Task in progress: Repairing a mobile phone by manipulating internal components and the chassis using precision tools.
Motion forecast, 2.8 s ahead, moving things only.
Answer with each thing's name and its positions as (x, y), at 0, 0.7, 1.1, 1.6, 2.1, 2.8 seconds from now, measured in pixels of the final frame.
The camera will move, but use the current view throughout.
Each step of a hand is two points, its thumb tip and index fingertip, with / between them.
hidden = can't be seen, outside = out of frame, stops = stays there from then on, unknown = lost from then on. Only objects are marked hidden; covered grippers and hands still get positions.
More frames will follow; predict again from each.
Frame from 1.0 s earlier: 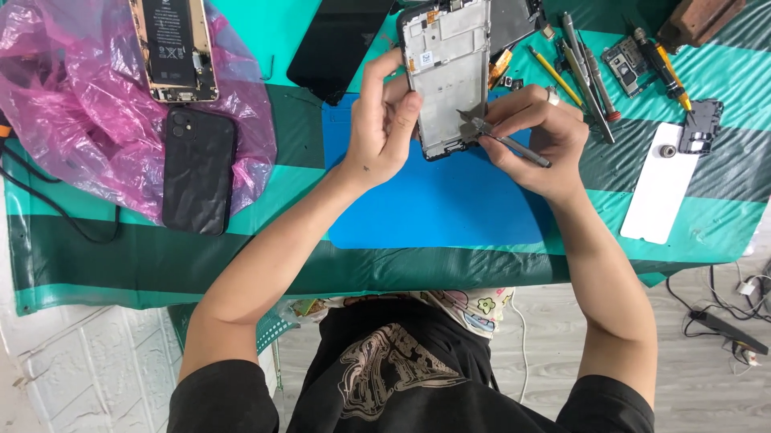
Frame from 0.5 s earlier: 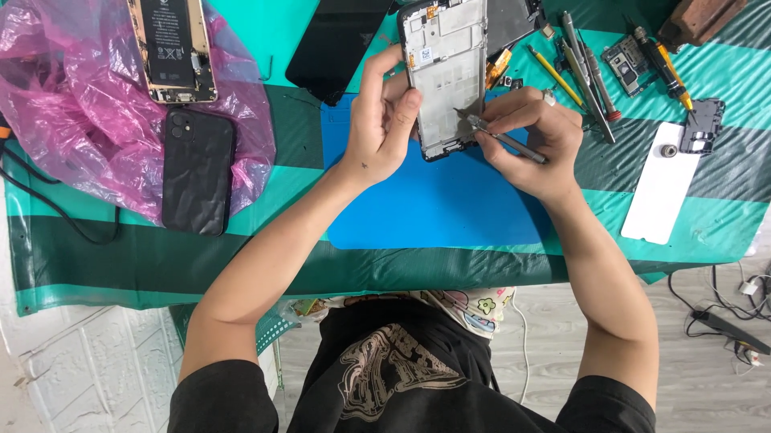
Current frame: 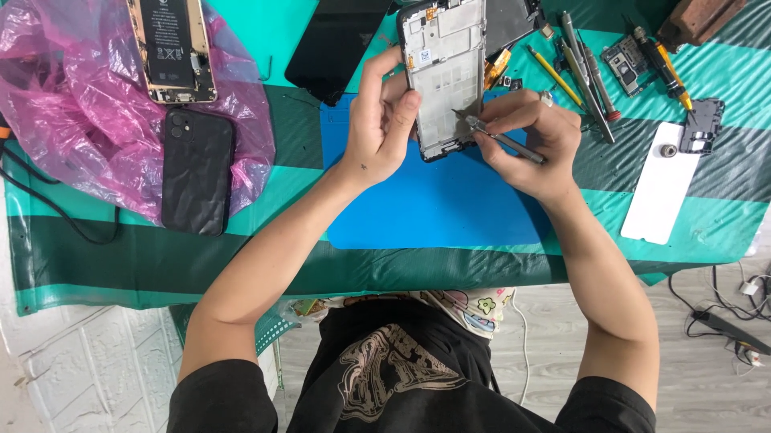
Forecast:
silver phone chassis with black rim: (443, 75) (444, 75) (427, 65) (390, 45) (379, 37) (383, 34)
metal precision knife: (502, 138) (510, 136) (578, 110) (490, 144) (474, 145) (474, 145)
left hand: (418, 101)/(412, 54) (439, 111)/(413, 45) (439, 104)/(393, 35) (377, 67)/(347, 11) (408, 83)/(319, 7) (433, 96)/(329, 1)
right hand: (474, 134)/(491, 132) (487, 130)/(501, 130) (556, 91)/(570, 98) (469, 136)/(465, 131) (545, 78)/(546, 77) (555, 67)/(562, 69)

